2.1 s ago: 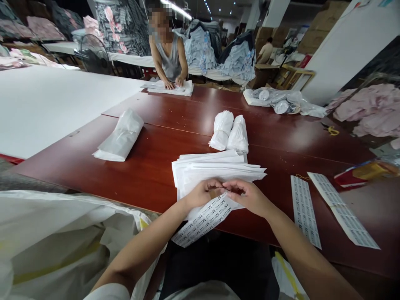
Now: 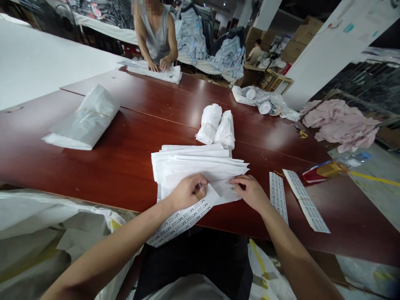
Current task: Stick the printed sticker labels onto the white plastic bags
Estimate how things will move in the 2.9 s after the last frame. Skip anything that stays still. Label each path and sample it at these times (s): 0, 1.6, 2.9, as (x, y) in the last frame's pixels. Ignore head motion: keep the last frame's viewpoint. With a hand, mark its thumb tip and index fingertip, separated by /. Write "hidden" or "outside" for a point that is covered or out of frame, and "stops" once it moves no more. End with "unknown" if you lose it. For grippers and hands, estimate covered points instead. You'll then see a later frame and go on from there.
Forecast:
printed sticker label sheet: (184, 218) (194, 214) (194, 212)
left hand: (206, 191)/(206, 194) (210, 174)/(205, 180) (211, 175)/(208, 181)
right hand: (235, 184)/(229, 182) (227, 187)/(213, 180) (217, 185)/(214, 178)

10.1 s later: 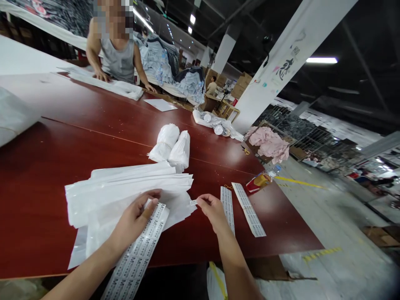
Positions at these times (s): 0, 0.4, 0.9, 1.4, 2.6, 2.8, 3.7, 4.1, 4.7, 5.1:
printed sticker label sheet: (139, 254) (138, 251) (139, 251) hidden (146, 236) (150, 230) (134, 252) (128, 259) (131, 259) (123, 258)
small printed sticker: (193, 203) (186, 208) hidden hidden hidden hidden hidden hidden hidden hidden
right hand: (200, 199)/(199, 200) (190, 208)/(190, 209) (189, 209)/(187, 205) (187, 210)/(181, 211) (158, 214)/(157, 200) (161, 209)/(158, 204) (187, 203)/(187, 202) (185, 202)/(179, 199) (133, 191)/(135, 194) (149, 214)/(150, 208)

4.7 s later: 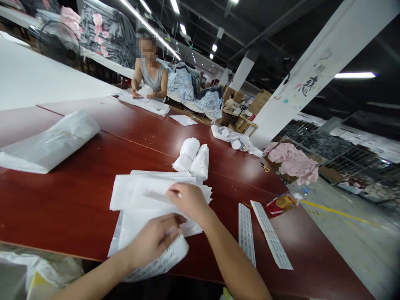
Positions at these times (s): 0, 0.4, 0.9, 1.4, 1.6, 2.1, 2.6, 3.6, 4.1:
printed sticker label sheet: (159, 261) (152, 258) (153, 258) (152, 259) (152, 260) (171, 286) (171, 286) (177, 236) (175, 227)
small printed sticker: hidden hidden (216, 217) (199, 227) hidden hidden hidden hidden hidden
white plastic bag: hidden (139, 216) (139, 216) (139, 216) (142, 213) (151, 228) (155, 228) (145, 213) hidden
left hand: (181, 232)/(180, 237) (172, 212)/(166, 223) (172, 211)/(170, 216) (173, 212)/(171, 215) (173, 213)/(169, 220) (183, 259)/(182, 262) (180, 259)/(181, 262) (182, 215)/(177, 225) unknown
right hand: (163, 197)/(164, 200) (174, 221)/(174, 215) (219, 216)/(217, 216) (203, 225)/(207, 219) (205, 224)/(200, 220) (178, 222)/(178, 222) (193, 223)/(192, 225) (183, 228)/(180, 220) (180, 220)/(179, 221)

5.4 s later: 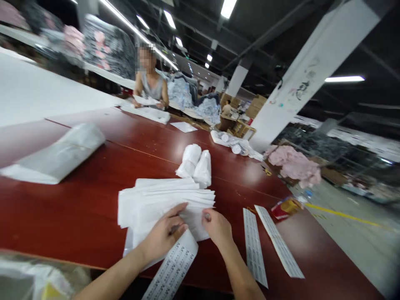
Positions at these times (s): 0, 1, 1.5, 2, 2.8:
printed sticker label sheet: (173, 268) (178, 238) (177, 256) (178, 252) (175, 256)
left hand: (186, 226)/(182, 236) (181, 211)/(180, 221) (183, 216)/(179, 222) (181, 212)/(179, 216) (182, 213)/(180, 212)
right hand: (206, 219)/(204, 215) (188, 220)/(185, 213) (187, 226)/(186, 213) (202, 226)/(201, 226) (210, 229)/(211, 222)

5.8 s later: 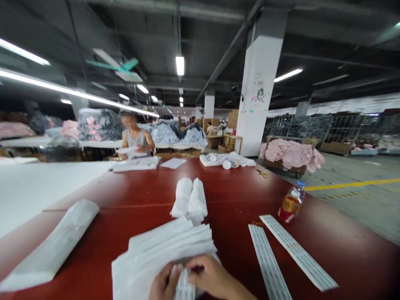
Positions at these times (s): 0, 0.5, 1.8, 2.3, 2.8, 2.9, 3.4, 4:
printed sticker label sheet: (184, 286) outside hidden hidden outside outside outside outside
right hand: (190, 276)/(186, 267) (213, 266)/(214, 267) (187, 271)/(187, 271) unknown

